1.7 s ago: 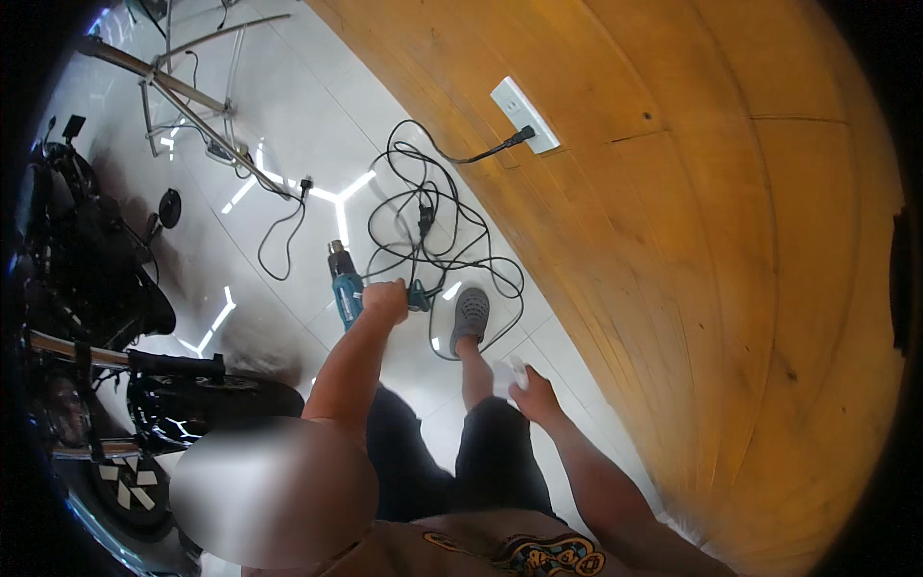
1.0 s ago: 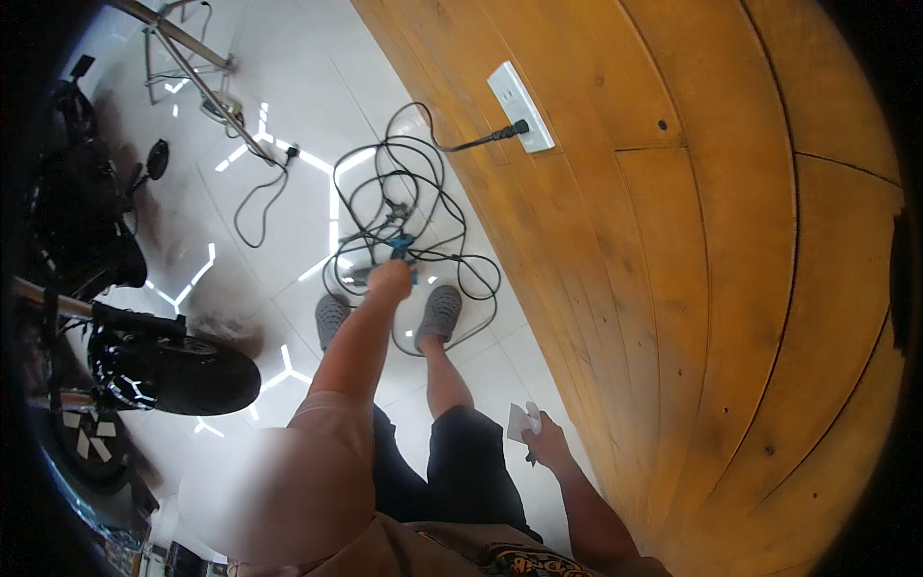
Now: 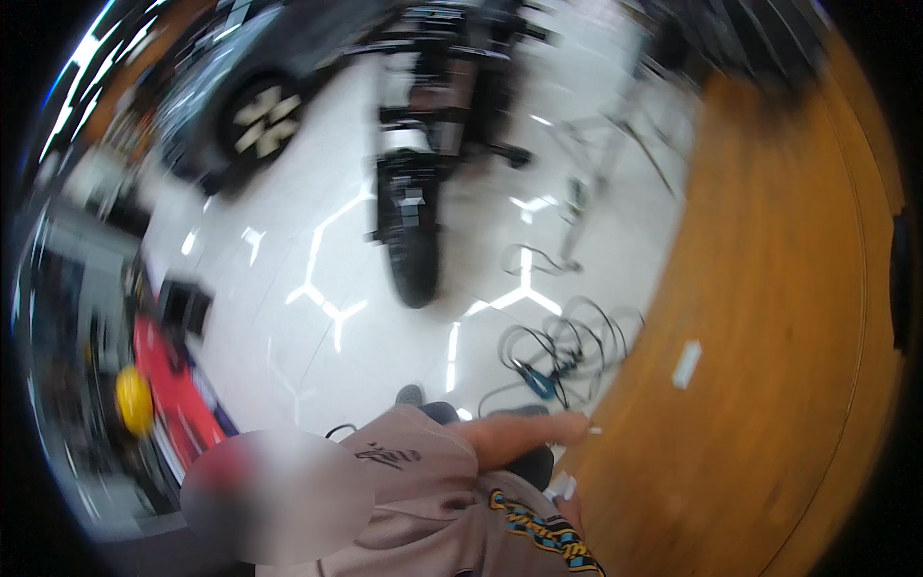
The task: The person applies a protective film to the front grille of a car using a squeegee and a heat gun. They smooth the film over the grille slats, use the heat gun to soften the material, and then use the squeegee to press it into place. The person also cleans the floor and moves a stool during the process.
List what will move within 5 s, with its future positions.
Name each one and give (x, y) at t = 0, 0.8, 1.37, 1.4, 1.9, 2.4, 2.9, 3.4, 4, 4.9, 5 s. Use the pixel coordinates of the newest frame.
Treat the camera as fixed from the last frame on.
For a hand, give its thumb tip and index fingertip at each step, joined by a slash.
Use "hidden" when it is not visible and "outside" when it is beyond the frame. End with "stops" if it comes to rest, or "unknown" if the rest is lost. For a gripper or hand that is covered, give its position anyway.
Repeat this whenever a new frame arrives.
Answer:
white squeegee with film scraps: (562, 488) (356, 316) (224, 257) (215, 259) (227, 226) (170, 218) (183, 249) (206, 268) (185, 219) (164, 181) (165, 181)
black plastic step stool: (183, 307) (183, 307) (183, 307) (183, 307) (183, 307) (183, 307) (183, 307) (185, 306) (164, 283) (146, 253) (144, 248)
slim craft knife: (594, 430) (271, 394) (228, 394) (227, 394) (191, 322) (167, 295) (168, 325) (160, 310) (152, 293) hidden hidden
left hand: (579, 435)/(584, 430) (276, 403)/(277, 395) (231, 398)/(237, 400) (231, 393)/(236, 396) (192, 324)/(195, 330) (169, 292)/(170, 293) (168, 321)/(172, 323) (167, 317)/(177, 321) (151, 294)/(155, 292) (133, 256)/(138, 258) (132, 248)/(136, 250)
right hand: (555, 497)/(556, 490) (361, 326)/(369, 318) (224, 264)/(233, 257) (215, 264)/(224, 257) (224, 230)/(232, 228) (170, 215)/(173, 213) (182, 245)/(185, 246) (205, 263)/(207, 264) (184, 217)/(187, 216) (163, 184)/(165, 185) (164, 183)/(165, 185)

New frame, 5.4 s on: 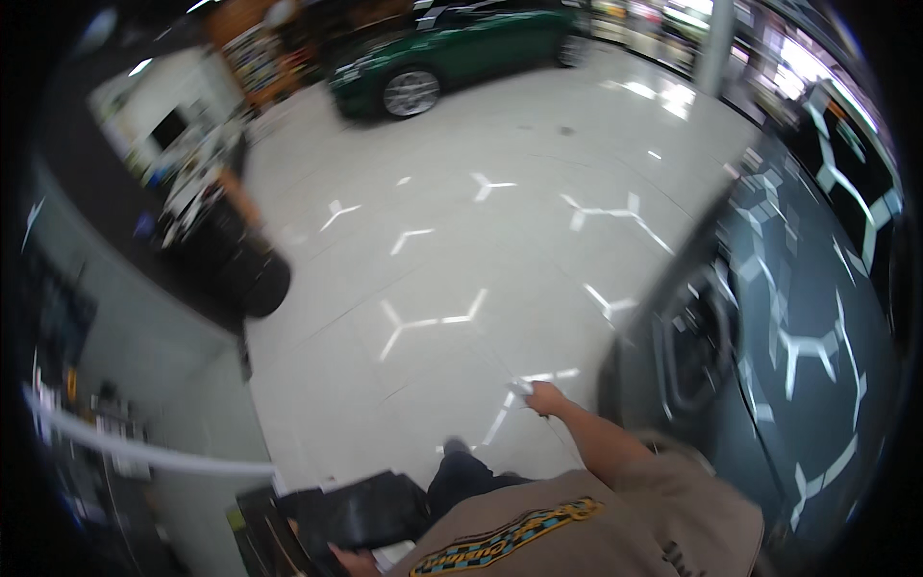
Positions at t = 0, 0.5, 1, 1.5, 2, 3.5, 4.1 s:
white squeegee with film scraps: (521, 389) (576, 319) (488, 167) (443, 124) (371, 105) (278, 206) (286, 121)
black plastic step stool: (361, 522) (334, 347) (322, 218) (307, 178) (286, 166) (268, 203) (262, 174)
left hand: (326, 530)/(341, 528) (295, 341)/(308, 349) (295, 210)/(303, 221) (289, 172)/(297, 179) (271, 171)/(278, 174) (271, 198)/(276, 206) (265, 169)/(266, 174)
right hand: (533, 398)/(537, 401) (569, 327)/(575, 334) (487, 170)/(494, 173) (441, 127)/(443, 130) (375, 100)/(378, 100) (276, 200)/(276, 202) (287, 120)/(291, 120)

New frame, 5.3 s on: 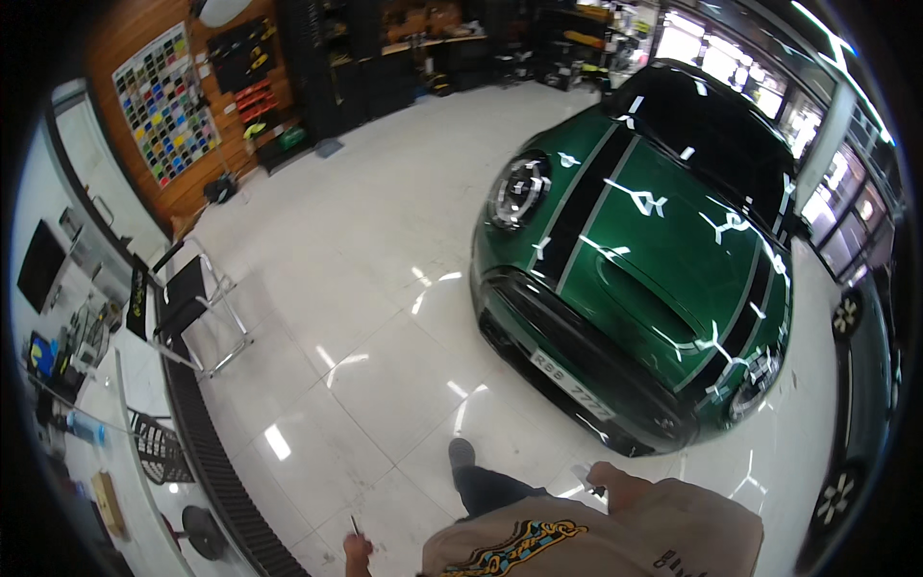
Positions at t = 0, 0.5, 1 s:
white squeegee with film scraps: (583, 475) (462, 276) (473, 291)
slim craft knife: (355, 525) (340, 423) (311, 249)
left hand: (375, 532)/(375, 536) (341, 442)/(341, 443) (312, 258)/(312, 259)
right hand: (593, 474)/(599, 473) (468, 283)/(470, 282) (473, 293)/(481, 299)

